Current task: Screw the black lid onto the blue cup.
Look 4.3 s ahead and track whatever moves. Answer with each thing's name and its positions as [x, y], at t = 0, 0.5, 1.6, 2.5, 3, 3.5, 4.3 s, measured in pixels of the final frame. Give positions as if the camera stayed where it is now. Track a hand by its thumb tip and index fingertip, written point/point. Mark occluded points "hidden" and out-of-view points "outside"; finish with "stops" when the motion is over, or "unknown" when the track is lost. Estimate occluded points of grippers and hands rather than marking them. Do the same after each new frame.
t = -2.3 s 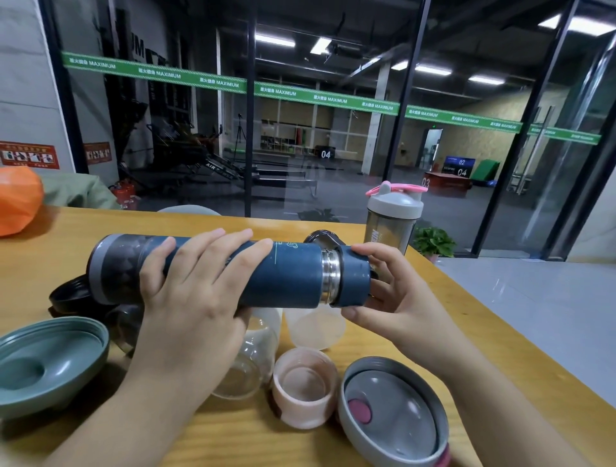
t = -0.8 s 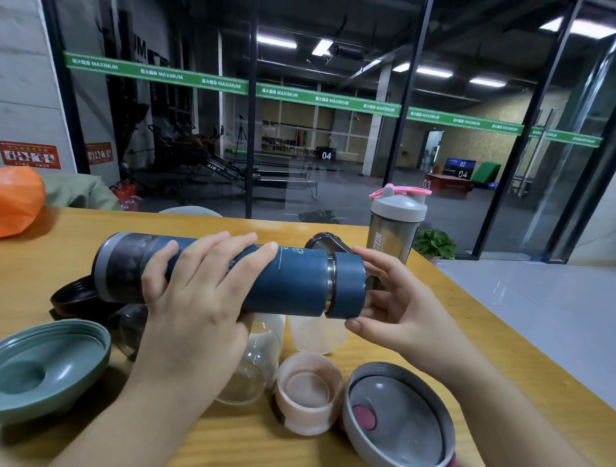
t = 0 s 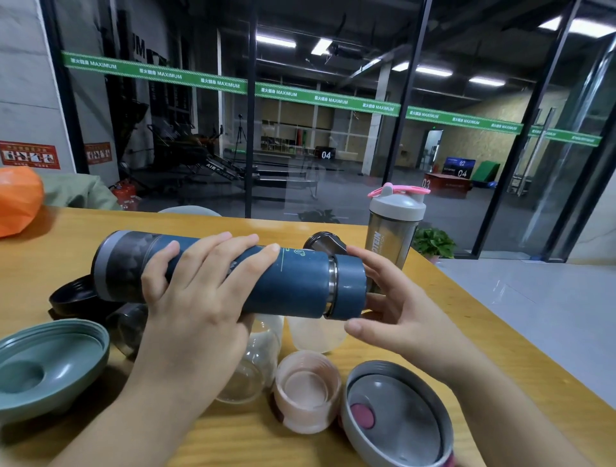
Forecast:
left hand: [238, 319]/[268, 250] [240, 303]/[274, 247] [241, 308]/[274, 250] [241, 298]/[274, 246] [242, 307]/[272, 247] stops
right hand: [343, 328]/[341, 248] [355, 311]/[334, 287] [363, 281]/[331, 298] [355, 311]/[340, 272] [346, 323]/[346, 253] [351, 310]/[336, 277] [335, 338]/[348, 257]

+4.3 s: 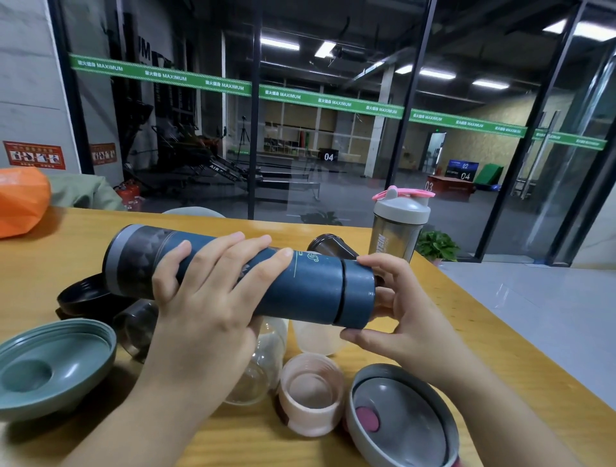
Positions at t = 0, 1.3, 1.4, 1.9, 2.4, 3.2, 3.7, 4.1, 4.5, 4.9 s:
blue thermos body: [227, 275] [239, 281] [240, 281] [240, 278] [225, 264] [330, 202] [432, 252] [428, 266] stops
dark blue thermos lid: [357, 295] [365, 302] [369, 303] [370, 305] [364, 283] [435, 173] [479, 170] [455, 194] [447, 198] [451, 198]
left hand: [247, 310]/[279, 250] [260, 319]/[287, 258] [260, 317]/[288, 257] [263, 302]/[292, 254] [255, 280]/[275, 235] [257, 275]/[256, 271] [234, 270]/[265, 285] [239, 272]/[268, 285] [250, 280]/[273, 292] [262, 279]/[275, 300]
right hand: [341, 341]/[354, 260] [339, 349]/[354, 265] [343, 351]/[354, 267] [362, 319]/[342, 291] [358, 320]/[339, 265] [364, 222]/[431, 146] [442, 193]/[484, 155] [427, 206]/[464, 185] [422, 209]/[456, 193] [427, 203]/[460, 196]

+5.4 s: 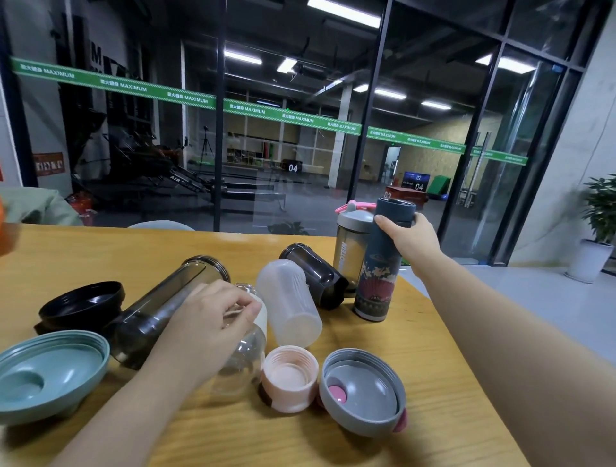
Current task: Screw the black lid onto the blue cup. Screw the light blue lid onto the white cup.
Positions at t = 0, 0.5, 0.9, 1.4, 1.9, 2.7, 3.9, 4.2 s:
translucent white cup: [290, 303] [290, 303] [290, 303] [290, 306] [293, 286] [276, 279] [305, 243] [320, 244]
light blue lid: [47, 376] [47, 376] [47, 376] [47, 376] [47, 376] [50, 359] [195, 248] [187, 252]
left hand: [259, 308]/[258, 318] [269, 318]/[267, 324] [239, 290]/[244, 285] [207, 293]/[214, 283] [118, 337]/[120, 316] [117, 352]/[99, 309] [225, 244]/[175, 192] [191, 242]/[167, 227]
right hand: [377, 214]/[399, 212] [366, 244]/[408, 238] [278, 293]/[322, 278] [277, 300]/[319, 290] [280, 286]/[318, 267] [267, 290]/[306, 245] [302, 265]/[329, 233] [324, 276]/[343, 237]

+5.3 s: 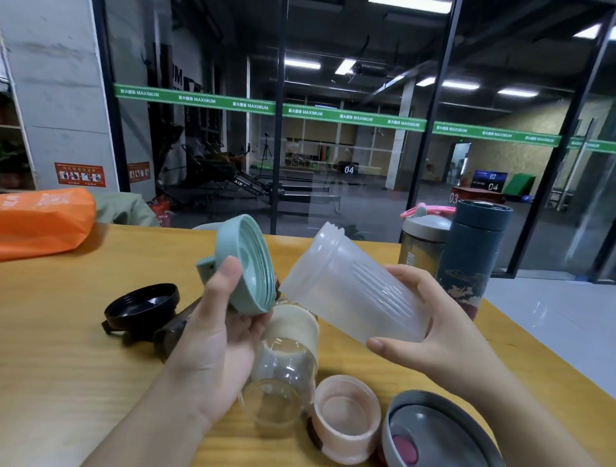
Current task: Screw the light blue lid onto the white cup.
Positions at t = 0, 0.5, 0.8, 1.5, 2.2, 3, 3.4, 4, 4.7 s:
translucent white cup: [355, 294] [350, 302] [350, 299] [341, 291] [348, 301] [350, 297] [339, 290] [339, 293] [335, 288]
light blue lid: [241, 265] [271, 272] [268, 270] [253, 266] [268, 273] [261, 269] [252, 269] [253, 267] [247, 266]
left hand: [236, 265]/[261, 255] [299, 307]/[302, 276] [298, 311]/[297, 261] [286, 294]/[296, 257] [300, 312]/[295, 265] [294, 304]/[297, 260] [286, 298]/[288, 259] [280, 290]/[287, 255] [275, 288]/[287, 257]
right hand: [367, 353]/[378, 271] [363, 371]/[365, 273] [358, 370]/[363, 267] [362, 354]/[379, 273] [402, 307]/[373, 280] [388, 293]/[367, 299] [376, 343]/[372, 265] [390, 320]/[358, 299] [365, 348]/[382, 257]

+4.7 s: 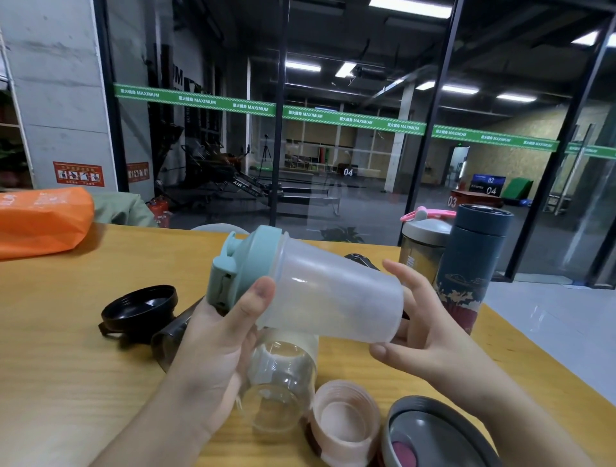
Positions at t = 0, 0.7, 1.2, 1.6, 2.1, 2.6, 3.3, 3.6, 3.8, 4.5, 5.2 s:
translucent white cup: [336, 292] [340, 301] [343, 307] [329, 295] [336, 301] [337, 302] [340, 304] [349, 302] [350, 301] [354, 296] [339, 243]
light blue lid: [248, 271] [254, 273] [258, 275] [244, 273] [250, 274] [251, 276] [254, 275] [259, 274] [260, 272] [279, 273] [316, 202]

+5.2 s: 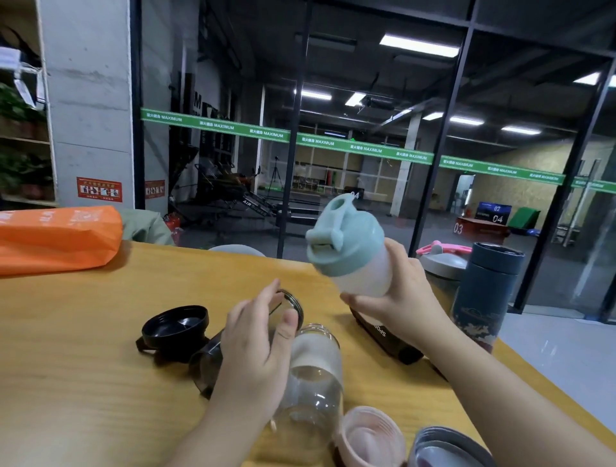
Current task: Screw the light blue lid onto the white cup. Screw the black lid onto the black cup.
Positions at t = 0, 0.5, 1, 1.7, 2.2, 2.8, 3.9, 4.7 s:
translucent white cup: [366, 275] [343, 306] [340, 316] stops
light blue lid: [345, 237] [350, 262] [346, 273] stops
black lid: [175, 330] [175, 330] [175, 330] [175, 330] [178, 328] [176, 327] [208, 282] [285, 296]
black sport bottle cup: [387, 336] [387, 336] [387, 336] [387, 336] [387, 336] [390, 333] [390, 322] [439, 313]
left hand: [292, 312]/[287, 278] [291, 327]/[304, 323] [282, 322]/[288, 322] [166, 303]/[147, 300] [181, 329]/[140, 327] [173, 341]/[154, 338] [218, 304]/[212, 285] [298, 324]/[301, 299]
right hand: [342, 300]/[368, 239] [322, 306]/[349, 273] [316, 312]/[349, 290] [320, 308]/[350, 293] [372, 310]/[380, 295] [385, 339]/[403, 304] [386, 340]/[408, 335] [415, 315]/[421, 323]

